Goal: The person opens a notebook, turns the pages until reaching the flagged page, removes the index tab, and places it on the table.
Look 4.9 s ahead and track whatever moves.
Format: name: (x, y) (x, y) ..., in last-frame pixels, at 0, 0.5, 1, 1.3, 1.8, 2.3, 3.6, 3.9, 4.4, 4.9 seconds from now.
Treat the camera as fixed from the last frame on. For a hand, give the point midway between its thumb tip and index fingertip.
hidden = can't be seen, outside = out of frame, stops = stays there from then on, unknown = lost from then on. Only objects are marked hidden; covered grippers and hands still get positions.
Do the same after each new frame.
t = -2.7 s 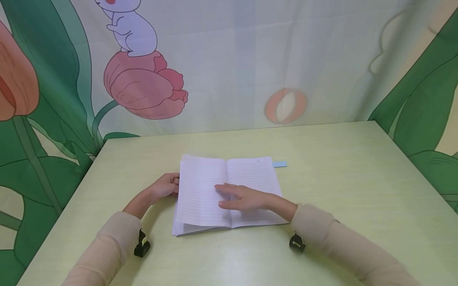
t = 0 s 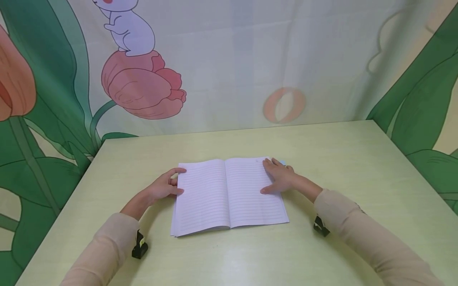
left hand: (189, 178) (189, 178) (189, 178) (189, 178) (189, 178) (184, 165) (187, 173) stops
right hand: (260, 172) (257, 171) (248, 175) (244, 176) (223, 178) (217, 198) (248, 177) (257, 170) (258, 169) (255, 165)

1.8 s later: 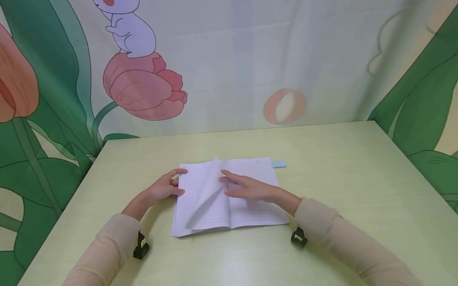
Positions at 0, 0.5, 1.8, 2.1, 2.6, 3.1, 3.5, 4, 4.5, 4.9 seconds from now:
left hand: (190, 178) (185, 166) (188, 174) (188, 174) (188, 174) (188, 174) (188, 175) (188, 175) (188, 168) (191, 178)
right hand: (224, 179) (218, 198) (249, 178) (258, 171) (259, 170) (256, 166) (248, 164) (229, 180) (223, 191) (230, 190)

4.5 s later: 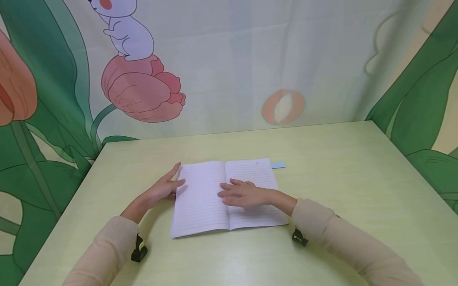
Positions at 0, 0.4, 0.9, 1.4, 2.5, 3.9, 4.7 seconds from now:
left hand: (187, 170) (190, 179) stops
right hand: (222, 193) (229, 191) (248, 178) (259, 171) (261, 171) (235, 179) (222, 201)

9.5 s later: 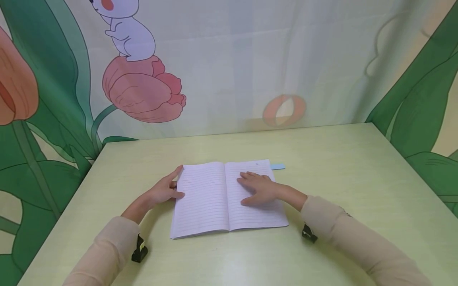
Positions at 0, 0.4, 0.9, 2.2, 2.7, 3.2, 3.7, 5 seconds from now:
right hand: (239, 186) (256, 174) (260, 171) (236, 173) (221, 199) (231, 194) (254, 182) (232, 175)

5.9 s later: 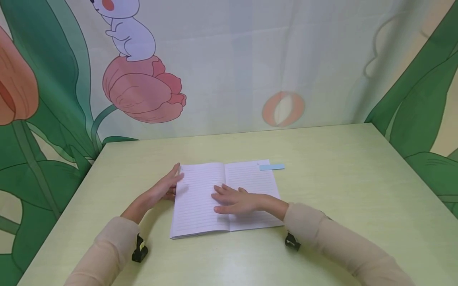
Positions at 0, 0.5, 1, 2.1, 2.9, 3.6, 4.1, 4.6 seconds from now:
light blue index tab: (272, 167) (272, 167) hidden (270, 165) (270, 165) (267, 164) (268, 159) (284, 158)
left hand: (188, 171) (191, 180) stops

